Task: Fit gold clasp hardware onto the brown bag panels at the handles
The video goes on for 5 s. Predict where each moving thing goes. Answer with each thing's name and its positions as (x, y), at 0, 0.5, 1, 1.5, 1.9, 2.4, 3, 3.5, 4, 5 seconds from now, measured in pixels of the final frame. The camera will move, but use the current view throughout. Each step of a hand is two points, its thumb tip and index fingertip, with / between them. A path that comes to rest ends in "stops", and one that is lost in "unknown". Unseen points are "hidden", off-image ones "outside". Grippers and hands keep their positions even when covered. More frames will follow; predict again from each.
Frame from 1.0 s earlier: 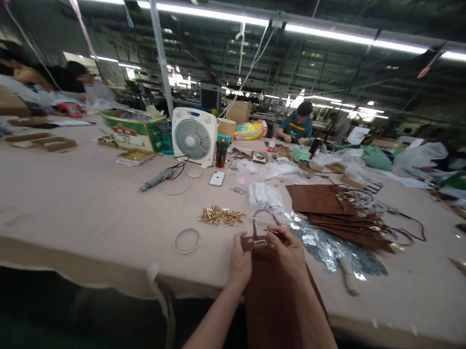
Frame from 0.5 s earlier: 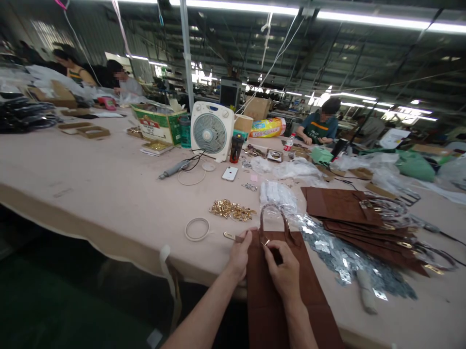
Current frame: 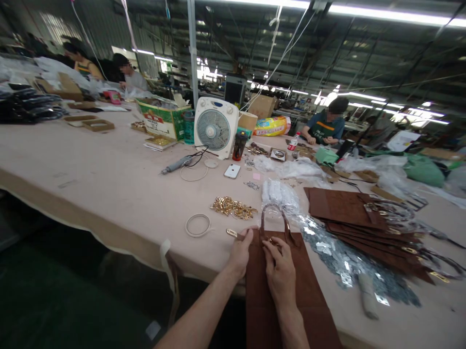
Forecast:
brown bag panel with handle: (282, 293) (283, 296) (282, 292) (284, 294) (284, 296) (281, 293) (282, 295) (280, 291) (276, 282) hidden
gold clasp piece: (266, 241) (259, 242) (258, 244) (256, 248) (260, 253) (264, 248) (260, 248) (256, 242) (253, 240) hidden
right hand: (268, 250)/(263, 242) (261, 254)/(256, 246) (264, 251)/(258, 241) (257, 255)/(257, 244) (258, 257)/(258, 254) (263, 253)/(262, 254) (263, 253)/(263, 245) (257, 246)/(257, 240) (255, 245)/(254, 242) (205, 212)/(204, 209)

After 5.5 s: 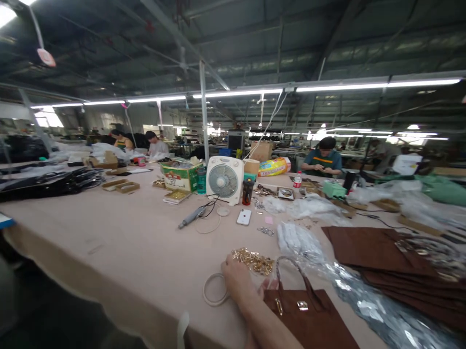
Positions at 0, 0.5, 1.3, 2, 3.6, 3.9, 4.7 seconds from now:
gold clasp piece: hidden (288, 272) (363, 331) (340, 327) (337, 317) (343, 317) hidden
right hand: (228, 271)/(223, 271) (285, 273)/(283, 267) (366, 329)/(361, 315) (345, 336)/(340, 328) (341, 320)/(336, 313) (364, 327)/(360, 314) outside

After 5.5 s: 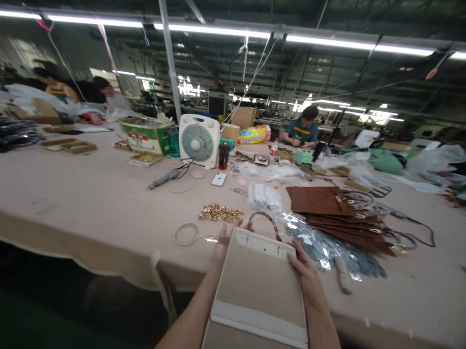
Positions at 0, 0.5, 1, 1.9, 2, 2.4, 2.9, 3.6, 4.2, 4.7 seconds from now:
brown bag panel with handle: (258, 296) (253, 295) (254, 293) (254, 293) (253, 293) (252, 284) (252, 284) (252, 285) (257, 285) (254, 283)
left hand: (225, 222)/(245, 219) (234, 243)/(239, 238) (260, 257)/(257, 242) (253, 249)/(253, 247) (253, 249)/(252, 247) (250, 247)/(251, 245) (252, 251)/(249, 245) (254, 255)/(252, 243) (257, 249)/(262, 241) (276, 256)/(274, 243)
right hand: (291, 253)/(292, 240) (275, 248)/(276, 240) (273, 245)/(273, 237) (264, 243)/(272, 229) (263, 243)/(268, 234) (263, 247)/(252, 240) (261, 246)/(249, 240) (257, 243)/(251, 239) (276, 240)/(273, 238) (281, 244)/(277, 239)

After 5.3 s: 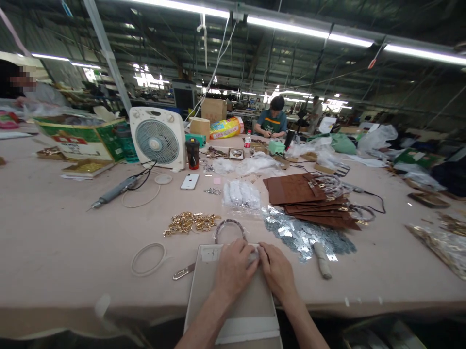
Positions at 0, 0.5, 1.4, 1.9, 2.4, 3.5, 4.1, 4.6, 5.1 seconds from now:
brown bag panel with handle: (232, 302) (235, 303) (235, 284) (235, 283) (232, 286) (230, 303) (232, 293) (232, 292) (231, 300)
right hand: (261, 251)/(258, 245) (258, 249)/(252, 251) (265, 249)/(260, 253) (271, 254)/(264, 250) (300, 230)/(298, 229) (294, 226)/(293, 226) (294, 224)/(293, 226) (294, 226)/(293, 226) (297, 225)/(295, 223)

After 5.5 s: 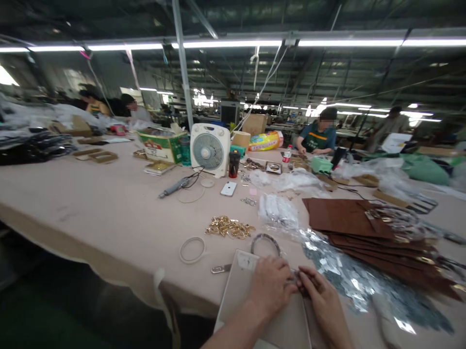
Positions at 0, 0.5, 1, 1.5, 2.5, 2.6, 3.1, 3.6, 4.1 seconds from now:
brown bag panel with handle: (262, 310) (253, 294) (265, 330) (263, 331) (264, 320) (264, 314) (264, 316) (270, 330) (272, 316)
silver backing plate: (297, 277) (302, 279) (307, 280) (291, 277) (292, 276) (295, 279) stops
silver backing plate: hidden hidden hidden hidden hidden hidden hidden (335, 276) (387, 302)
left hand: (299, 289)/(293, 282) (299, 293)/(292, 282) (298, 297)/(295, 276) (300, 294)/(295, 276) (288, 277)/(295, 271) (288, 276)/(296, 271) (286, 278)/(293, 267) (269, 283)/(267, 265) (272, 279)/(268, 261)

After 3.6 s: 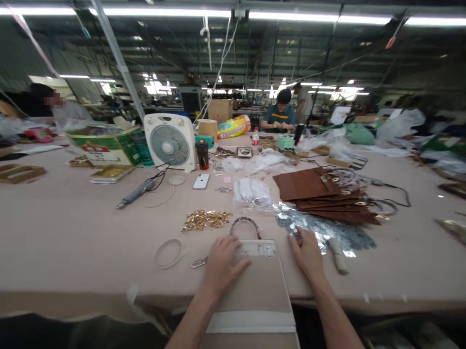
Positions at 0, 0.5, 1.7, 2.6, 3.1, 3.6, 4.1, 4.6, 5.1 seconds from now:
brown bag panel with handle: (249, 301) (250, 288) (247, 307) (244, 306) (243, 302) (243, 302) (241, 306) stops
silver backing plate: (299, 237) (333, 244) (308, 239) (250, 245) (252, 244) (250, 246) (243, 249) stops
left hand: (245, 261)/(241, 245) (247, 257)/(242, 242) (250, 265)/(243, 245) (244, 249)/(245, 247) (243, 245)/(243, 248) (241, 247)/(242, 248) (249, 261)/(244, 243) stops
right hand: (291, 236)/(294, 227) (336, 248)/(335, 240) (307, 239)/(308, 236) (255, 244)/(254, 240) (257, 245)/(255, 242) (255, 246)/(253, 242) (248, 250)/(247, 248) stops

